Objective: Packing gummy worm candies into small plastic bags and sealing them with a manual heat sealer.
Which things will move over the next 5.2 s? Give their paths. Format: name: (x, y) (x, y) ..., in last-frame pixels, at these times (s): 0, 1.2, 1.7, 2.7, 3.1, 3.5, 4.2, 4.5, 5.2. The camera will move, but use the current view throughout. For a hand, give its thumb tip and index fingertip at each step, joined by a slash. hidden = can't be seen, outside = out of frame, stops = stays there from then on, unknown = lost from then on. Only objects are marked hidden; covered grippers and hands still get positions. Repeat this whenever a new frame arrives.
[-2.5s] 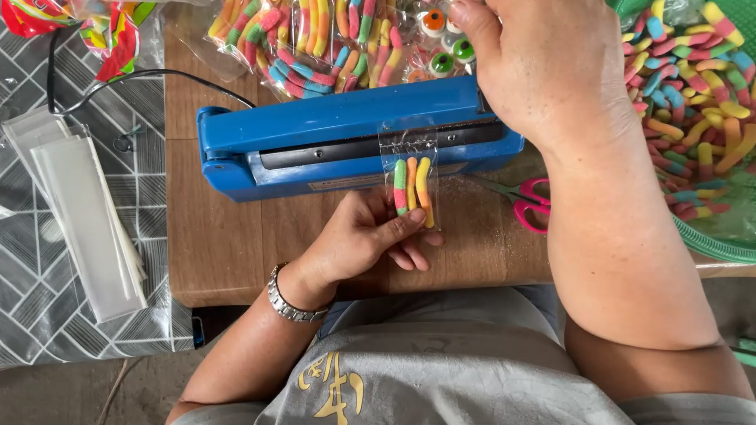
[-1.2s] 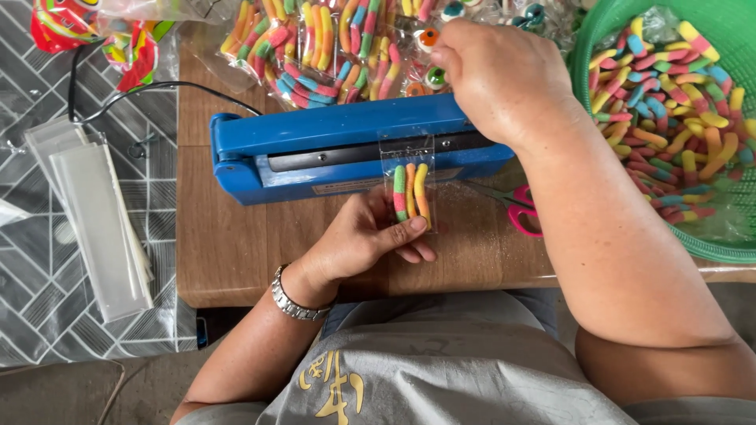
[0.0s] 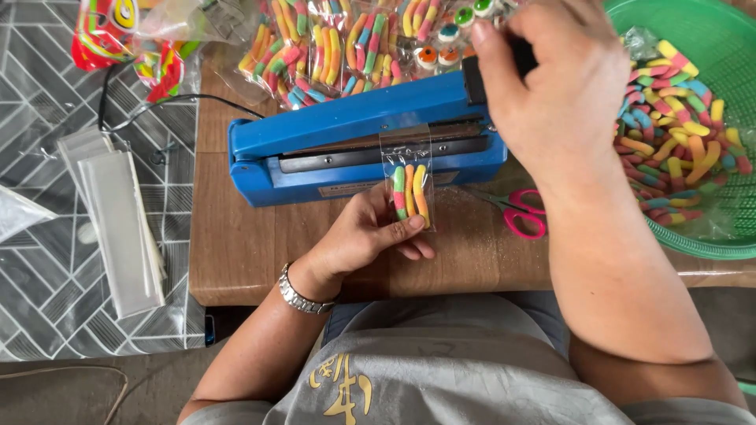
clear plastic bag of gummy worms: (409, 183) (398, 174) (409, 179) (404, 173) (408, 178) (408, 176) (408, 175) (415, 181) (456, 204)
blue heat sealer lever with black handle: (396, 107) (409, 82) stops
left hand: (421, 222)/(419, 214) (422, 235)/(413, 212) (422, 220)/(423, 202) (422, 221)/(418, 205) (422, 221)/(420, 206) (420, 216)/(421, 203) (419, 216)/(422, 203) (424, 224)/(429, 219) (460, 173)/(463, 162)
right hand: (483, 25)/(513, 52) (378, 225)/(385, 127) (461, 124)/(436, 115) (395, 194)/(393, 123) (432, 111)/(445, 87) (431, 114)/(428, 113) (426, 126)/(432, 127) (441, 131)/(443, 137) (470, 195)/(477, 183)

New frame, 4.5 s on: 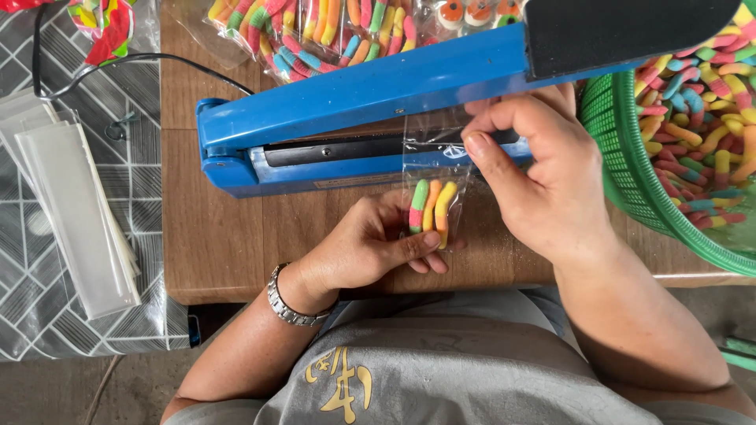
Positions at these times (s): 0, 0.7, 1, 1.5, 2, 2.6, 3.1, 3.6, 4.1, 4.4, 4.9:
clear plastic bag of gummy worms: (433, 189) (483, 222) (516, 235) (502, 220) (505, 218) (498, 219) (464, 241) (494, 222) (499, 224) (497, 231) (489, 236)
bunch of yellow and pink gummy worms: hidden hidden hidden hidden hidden hidden hidden hidden (695, 37) (749, 96) (689, 180)
left hand: (440, 239)/(446, 231) (494, 188)/(499, 175) (512, 199)/(512, 191) (506, 185)/(498, 180) (509, 190)/(500, 182) (506, 186)/(501, 176) (505, 187)/(505, 173) (501, 184)/(497, 173) (507, 183)/(505, 174) (517, 200)/(515, 196) (520, 209)/(521, 193)
right hand: (472, 133)/(474, 139) (498, 208)/(509, 196) (551, 192)/(550, 183) (689, 102)/(682, 85) (659, 122)/(654, 100) (655, 126)/(637, 80) (684, 30)/(703, 67) (658, 100)/(654, 103) (682, 50)/(686, 44) outside (667, 178)/(693, 158)

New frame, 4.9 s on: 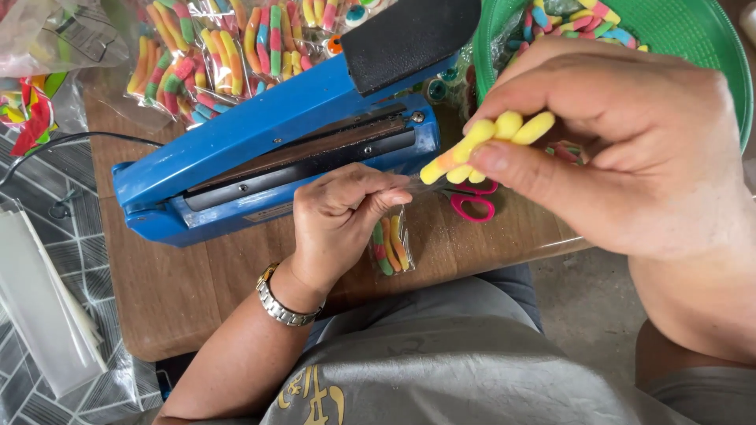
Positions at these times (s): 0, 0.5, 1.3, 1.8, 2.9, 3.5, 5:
clear plastic bag of gummy worms: (391, 229) (391, 228) (390, 228) (390, 228) (383, 227) (388, 225) (379, 216)
bunch of yellow and pink gummy worms: (484, 146) (431, 162) (410, 175) (404, 159) (408, 152) (389, 185) (409, 156)
left hand: (410, 200)/(409, 187) (411, 197)/(407, 186) (409, 196)/(404, 189) (411, 196)/(400, 186) (400, 194)/(397, 164) (395, 190)/(392, 167) (384, 175)/(368, 164)
right hand: (466, 148)/(485, 129) (418, 160)/(427, 165) (402, 173)/(411, 177) (397, 164)/(406, 163) (394, 160)/(400, 149) (380, 175)/(372, 176) (429, 135)/(441, 148)

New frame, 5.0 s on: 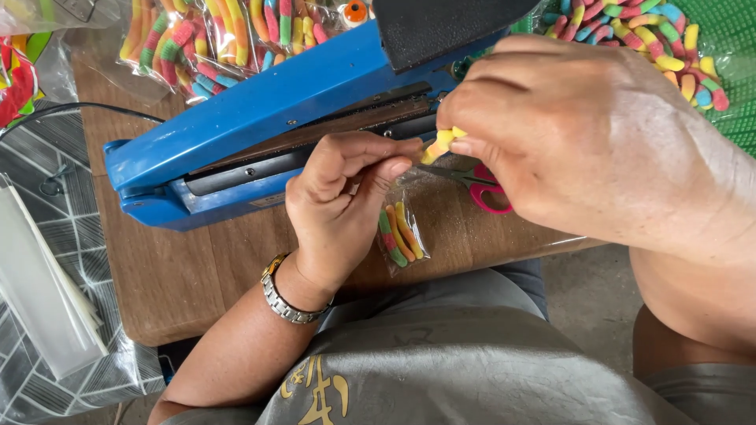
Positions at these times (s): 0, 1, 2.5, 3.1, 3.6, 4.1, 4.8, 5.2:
clear plastic bag of gummy worms: (402, 209) (411, 210) (414, 212) (424, 223) (440, 192) (431, 191) (434, 193) (427, 209)
bunch of yellow and pink gummy worms: (441, 144) (441, 151) (444, 146) (439, 174) (455, 158) (441, 160) (443, 163) (439, 175)
left hand: (409, 164)/(392, 151) (408, 161)/(409, 168) (418, 161)/(431, 169) (434, 184)/(424, 158) (450, 207)/(449, 163) (443, 194)/(436, 153) (437, 183)/(441, 153) (449, 203)/(444, 153)
right hand: (466, 121)/(479, 136) (449, 137)/(457, 145) (430, 149)/(428, 137) (443, 159)/(435, 154) (477, 139)/(486, 104) (463, 131)/(472, 121) (450, 133)/(449, 123) (448, 145)/(447, 143)

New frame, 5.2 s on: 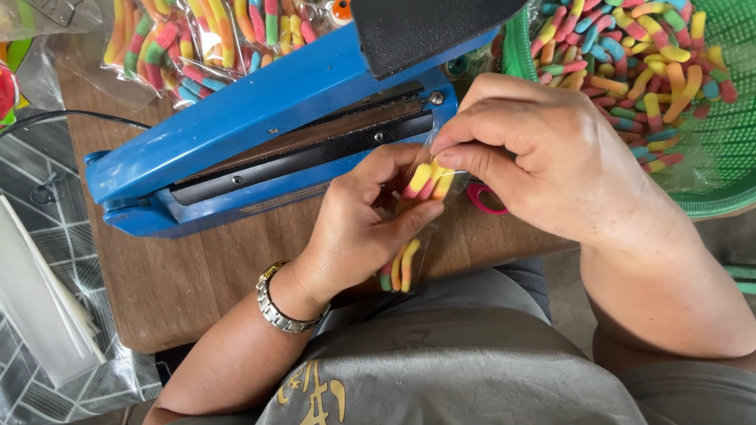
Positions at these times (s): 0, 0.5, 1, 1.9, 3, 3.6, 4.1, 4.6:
clear plastic bag of gummy worms: (417, 217) (395, 232) (366, 274) (340, 221) (329, 231) (339, 223) (349, 218) (347, 217)
blue heat sealer lever with black handle: (301, 94) (301, 94) (301, 94) (301, 94) (301, 94) (301, 94) (301, 94) (300, 122)
bunch of yellow and pink gummy worms: (429, 182) (398, 186) (365, 257) (324, 186) (328, 189) (337, 187) stops
left hand: (442, 208)/(435, 157) (422, 186)/(404, 170) (343, 246)/(357, 238) (341, 211)/(356, 212) (348, 218)/(360, 224) (359, 224)/(374, 212) (360, 223)/(374, 223) (360, 222)/(373, 229)
right hand: (437, 152)/(436, 149) (420, 169)/(421, 170) (376, 228)/(399, 218) (329, 176)/(333, 163) (341, 264)/(318, 160) (334, 216)/(296, 114) (451, 261)/(439, 177) (351, 22)/outside

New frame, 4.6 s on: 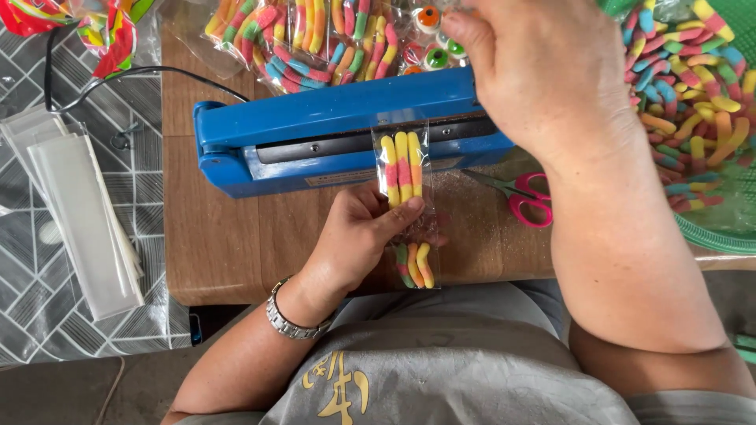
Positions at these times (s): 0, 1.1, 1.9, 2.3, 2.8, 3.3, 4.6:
blue heat sealer lever with black handle: (380, 105) (372, 112) (372, 111) (370, 113) (367, 112) (383, 99) (409, 74)
left hand: (419, 203)/(427, 213) (422, 208)/(426, 207) (422, 207)/(427, 204) (421, 205)/(428, 203) (422, 204)/(428, 201) (423, 204)/(428, 188) (419, 208)/(423, 189)
right hand: (453, 22)/outside (456, 35)/(469, 51) (455, 37)/(475, 63) (456, 41)/(468, 55) (454, 40)/(469, 64) (469, 4)/(503, 62) (386, 220)/(397, 112)

